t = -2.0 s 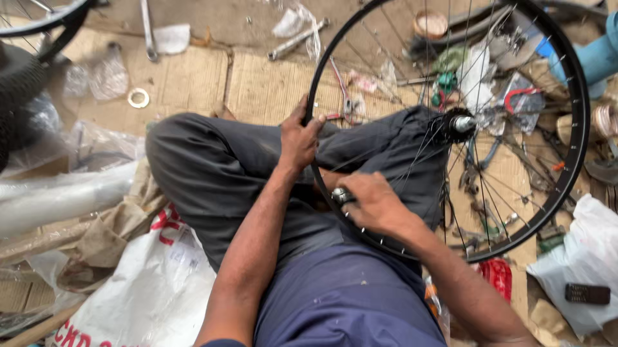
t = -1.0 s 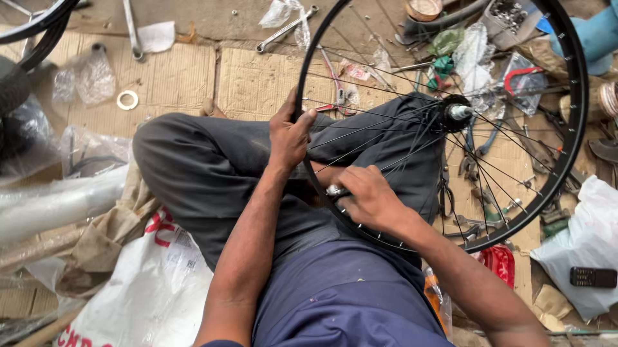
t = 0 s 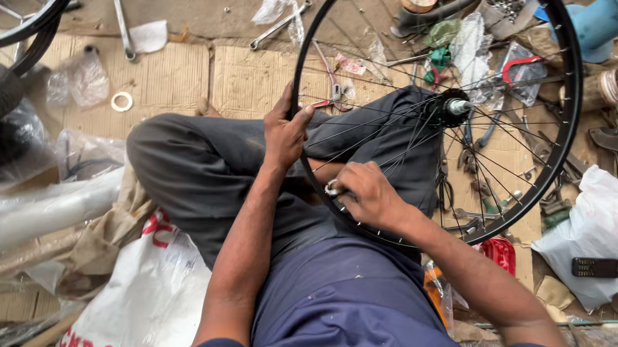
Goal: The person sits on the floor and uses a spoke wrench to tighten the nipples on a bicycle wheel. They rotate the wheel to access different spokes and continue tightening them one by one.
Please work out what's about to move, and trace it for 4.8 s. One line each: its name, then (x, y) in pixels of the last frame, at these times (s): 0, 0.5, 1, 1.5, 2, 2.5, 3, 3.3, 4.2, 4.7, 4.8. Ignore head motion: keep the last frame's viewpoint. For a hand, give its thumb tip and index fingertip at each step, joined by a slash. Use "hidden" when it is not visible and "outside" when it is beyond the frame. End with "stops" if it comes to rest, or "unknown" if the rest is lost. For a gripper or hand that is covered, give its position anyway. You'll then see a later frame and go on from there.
round metal spoke wrench: (334, 188) (337, 189) (344, 179) (337, 183) (339, 182) (337, 181) (334, 186) (337, 186) (323, 171) (328, 186) (329, 186)
right hand: (340, 200)/(338, 189) (345, 196)/(340, 186) (343, 190)/(349, 179) (337, 191)/(342, 183) (337, 189)/(343, 182) (342, 186)/(344, 182) (341, 192)/(334, 183) (345, 197)/(342, 183) (326, 178)/(320, 167) (340, 197)/(329, 185) (339, 195)/(333, 180)

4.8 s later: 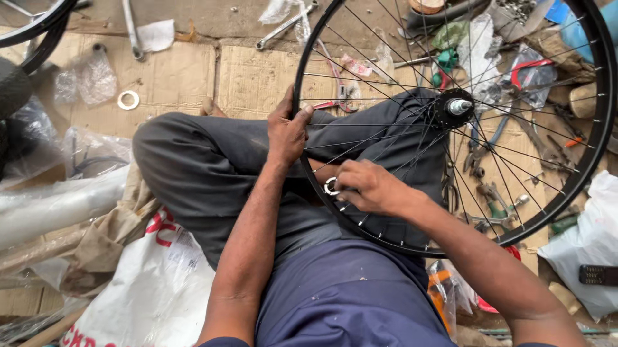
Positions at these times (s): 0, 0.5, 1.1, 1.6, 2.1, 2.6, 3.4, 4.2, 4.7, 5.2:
right hand: (343, 195)/(336, 180) (343, 203)/(341, 193) (345, 199)/(334, 183) (343, 187)/(338, 181) (340, 189)/(334, 179) (340, 190)/(334, 182) (341, 200)/(334, 189) (341, 196)/(336, 187) (342, 196)/(332, 178) (343, 194)/(336, 185)

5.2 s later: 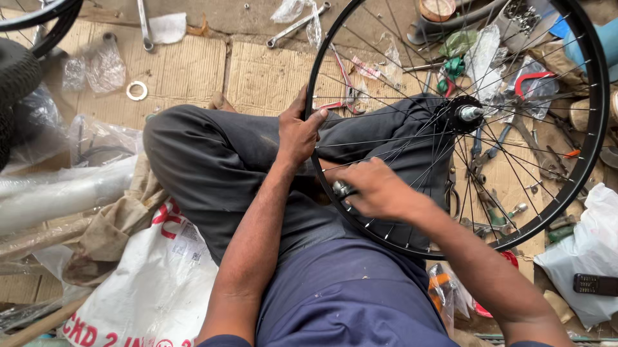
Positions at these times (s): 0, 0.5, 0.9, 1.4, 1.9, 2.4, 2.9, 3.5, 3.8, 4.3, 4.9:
round metal spoke wrench: (342, 188) (342, 189) (340, 188) (339, 187) (339, 191) (339, 186) (341, 187) (343, 188) (343, 188) (341, 185) (342, 166)
right hand: (349, 196)/(343, 187) (351, 197)/(341, 181) (352, 193)/(342, 180) (349, 189)/(340, 179) (347, 195)/(333, 182) (348, 200)/(342, 188) (349, 202)/(341, 192) (352, 201)/(336, 179) (351, 199)/(349, 192) (346, 198)/(327, 170) (350, 177)/(347, 170)

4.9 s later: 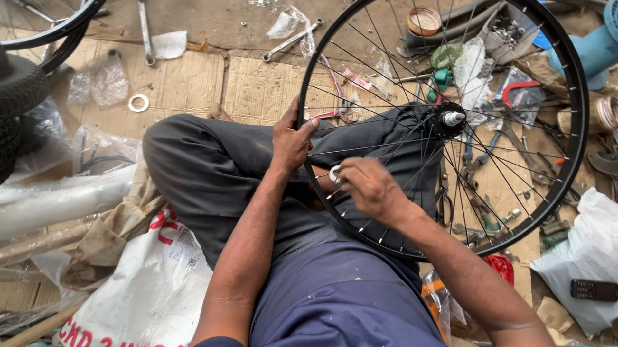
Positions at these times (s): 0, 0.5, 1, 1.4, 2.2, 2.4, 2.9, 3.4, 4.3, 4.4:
round metal spoke wrench: (337, 174) (335, 194) (337, 195) (334, 195) (333, 204) (336, 198) stops
right hand: (345, 184)/(342, 178) (339, 200)/(333, 185) (343, 208)/(340, 192) (340, 208)/(332, 196) (341, 204)/(328, 187) (340, 214)/(331, 187) (341, 209)/(336, 193) (338, 203)/(328, 183) (344, 208)/(338, 197) (342, 211)/(338, 201)

